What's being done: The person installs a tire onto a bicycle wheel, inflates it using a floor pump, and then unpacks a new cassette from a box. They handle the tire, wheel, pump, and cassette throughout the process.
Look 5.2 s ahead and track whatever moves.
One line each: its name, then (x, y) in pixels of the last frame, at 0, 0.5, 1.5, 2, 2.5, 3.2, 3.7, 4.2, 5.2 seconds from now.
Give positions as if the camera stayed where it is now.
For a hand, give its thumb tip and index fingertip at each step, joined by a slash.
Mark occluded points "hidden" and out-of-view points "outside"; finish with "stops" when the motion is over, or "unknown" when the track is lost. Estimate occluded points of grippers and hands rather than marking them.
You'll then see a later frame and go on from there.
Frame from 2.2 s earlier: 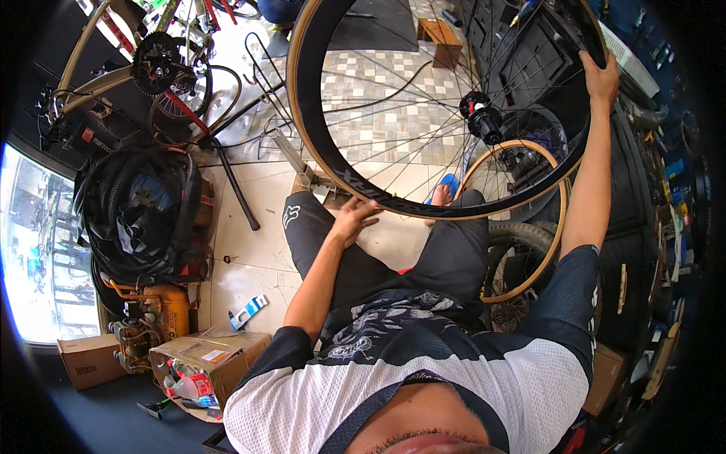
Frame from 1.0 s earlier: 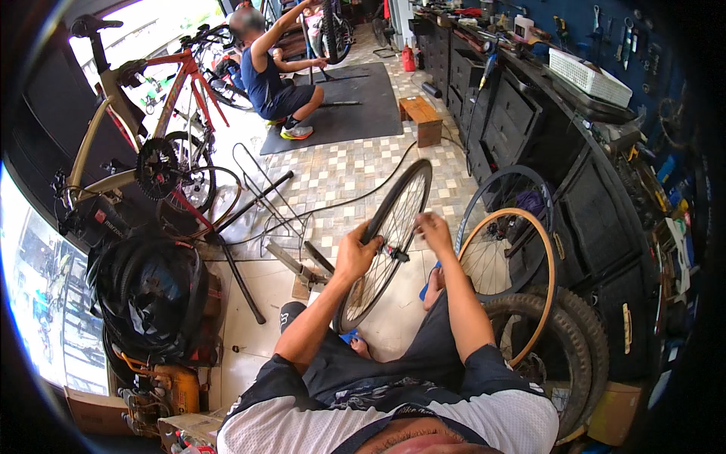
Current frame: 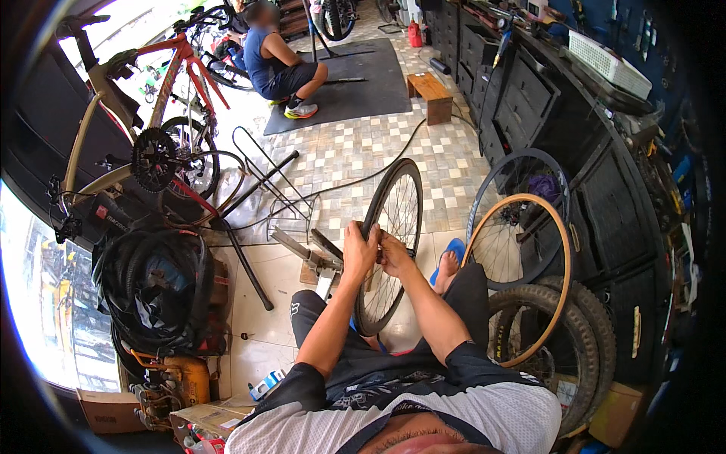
black bicycle wheel with tan-wall tire: (389, 247) (388, 248) (393, 196) (406, 178) (412, 172) (389, 188) (389, 242) stops
blue tire inflator with gauge and hose: (505, 40) (505, 40) (505, 40) (497, 26) (496, 19) (415, 109) (419, 230) (421, 238) (411, 235)
left hand: (375, 224)/(362, 231) (365, 219)/(365, 232) (381, 162)/(385, 187) (398, 164)/(392, 178) (410, 166)/(401, 178) (384, 176)/(367, 158) (383, 224)/(384, 199) (389, 241)/(388, 215) (379, 244)/(378, 230)
right hand: (375, 233)/(369, 231) (376, 232)/(371, 232) (461, 138)/(463, 141) (501, 58)/(513, 62) (500, 44)/(508, 48) (436, 154)/(445, 168) (430, 239)/(424, 219) (426, 259)/(423, 244) (409, 262)/(419, 267)

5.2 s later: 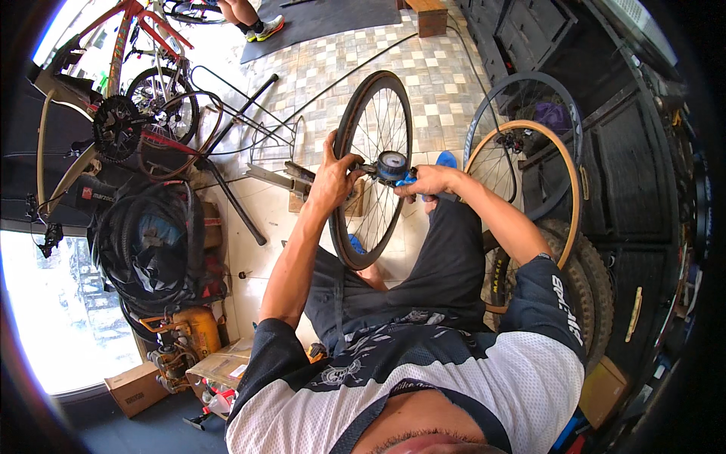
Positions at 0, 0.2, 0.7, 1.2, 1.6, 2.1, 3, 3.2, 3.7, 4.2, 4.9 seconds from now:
blue tire inflator with gauge and hose: (392, 169) (393, 182) (396, 187) (385, 183) (384, 180) (386, 178) (388, 177) (398, 176) (558, 84) (649, 99) (647, 124)
left hand: (362, 173)/(359, 159) (366, 175)/(361, 163) (328, 153)/(334, 154) (330, 152)/(346, 172) (335, 151)/(346, 170) (346, 150)/(351, 169) (346, 147)/(349, 168) (347, 150)/(335, 158) (344, 136)/(330, 142) (350, 137)/(336, 139) (342, 165)/(330, 161)
right hand: (397, 194)/(409, 197) (415, 192)/(418, 174) (426, 189)/(427, 176) (419, 183)/(417, 172) (420, 181)/(419, 171) (426, 176)/(425, 167) (426, 178)/(425, 166) (429, 177)/(429, 166) (531, 83)/(552, 82) (624, 86)/(623, 91) (575, 95)/(588, 102)

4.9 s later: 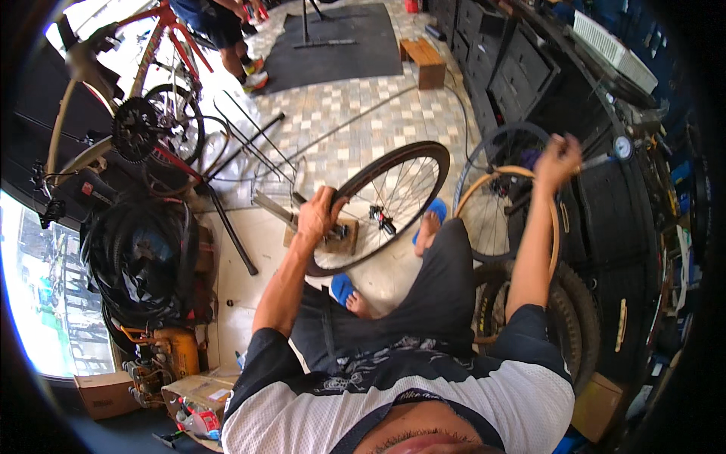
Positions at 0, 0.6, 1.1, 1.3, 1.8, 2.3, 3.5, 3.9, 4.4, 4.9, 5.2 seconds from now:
black bicycle wheel with tan-wall tire: (377, 210) (377, 213) (382, 211) (386, 209) (383, 213) (383, 212) (395, 205) (394, 208) (393, 202) (396, 204) (388, 212)
left hand: (347, 198)/(337, 193) (341, 184)/(340, 200) (336, 232)/(323, 219) (330, 247)/(322, 239) (380, 200)/(368, 188) (366, 205)/(356, 191) (347, 241)/(340, 235) (379, 201)/(369, 186) (368, 214)/(354, 201) (351, 229)/(345, 221) (385, 194)/(375, 188)
right hand: (555, 138)/(567, 144) (376, 159)/(388, 169) (388, 163)/(399, 160) (391, 189)/(396, 165) (391, 199)/(387, 177) (391, 190)/(391, 171) (415, 146)/(424, 157) (374, 202)/(378, 173) (385, 195)/(385, 175) (419, 170)/(425, 146) (386, 189)/(397, 175)

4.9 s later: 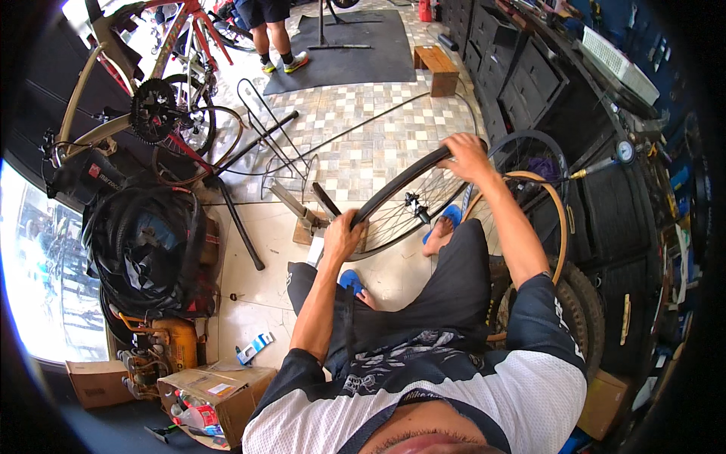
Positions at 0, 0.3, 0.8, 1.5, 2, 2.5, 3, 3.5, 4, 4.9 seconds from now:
black bicycle wheel with tan-wall tire: (411, 199) (404, 206) (408, 203) (406, 203) (413, 195) (416, 195) (413, 198) (421, 193) (411, 205) (393, 212)
left hand: (365, 223)/(359, 215) (401, 188)/(391, 182) (361, 192)/(359, 211) (396, 198)/(387, 189) (384, 201)/(374, 193) (357, 236)/(352, 226) (379, 208)/(368, 210) (387, 220)/(374, 220) (392, 195)/(378, 183) (383, 196)/(366, 196)
right hand: (433, 167)/(439, 144) (403, 183)/(412, 170) (403, 159)/(414, 168) (407, 146)/(419, 145) (402, 183)/(402, 161) (415, 178)/(417, 154) (390, 184)/(404, 166) (406, 156)/(415, 157) (398, 178)/(391, 172) (590, 144)/(590, 147)

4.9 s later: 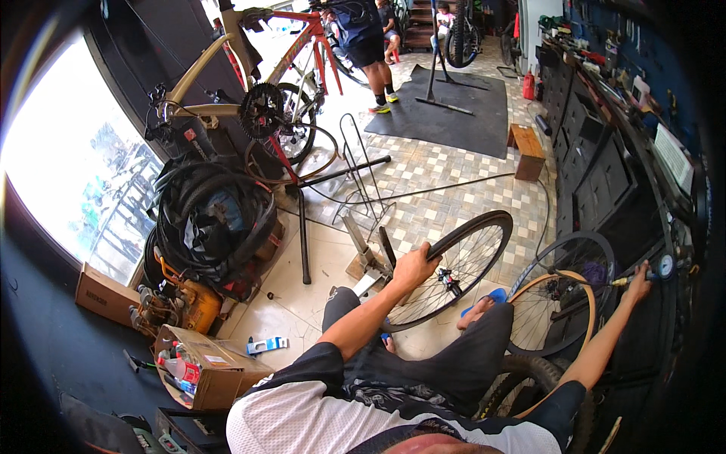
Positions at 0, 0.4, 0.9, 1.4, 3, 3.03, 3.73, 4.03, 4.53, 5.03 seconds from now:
black bicycle wheel with tan-wall tire: (445, 275) (444, 269) (437, 265) (434, 262) (440, 271) stops
blue tire inflator with gauge and hose: (660, 268) (664, 246) (491, 269) (450, 264) (455, 271) (454, 271) (460, 272) (460, 274) stops
left hand: (442, 258)/(428, 252) (437, 252)/(428, 248) (436, 250)/(427, 249) (418, 223)/(421, 244) (437, 232)/(442, 242) (437, 232)/(442, 243) (451, 230)/(449, 252) (453, 238)/(448, 252) (450, 241)/(449, 246) (451, 246)/(454, 251)
right hand: (647, 258)/(647, 262) (649, 225)/(646, 225) (503, 285)/(504, 260) (465, 283)/(468, 275) (482, 283)/(483, 276) (482, 283)/(483, 277) (487, 286)/(488, 278) (481, 290)/(483, 278) (479, 290)/(484, 279) (481, 295)/(486, 284)

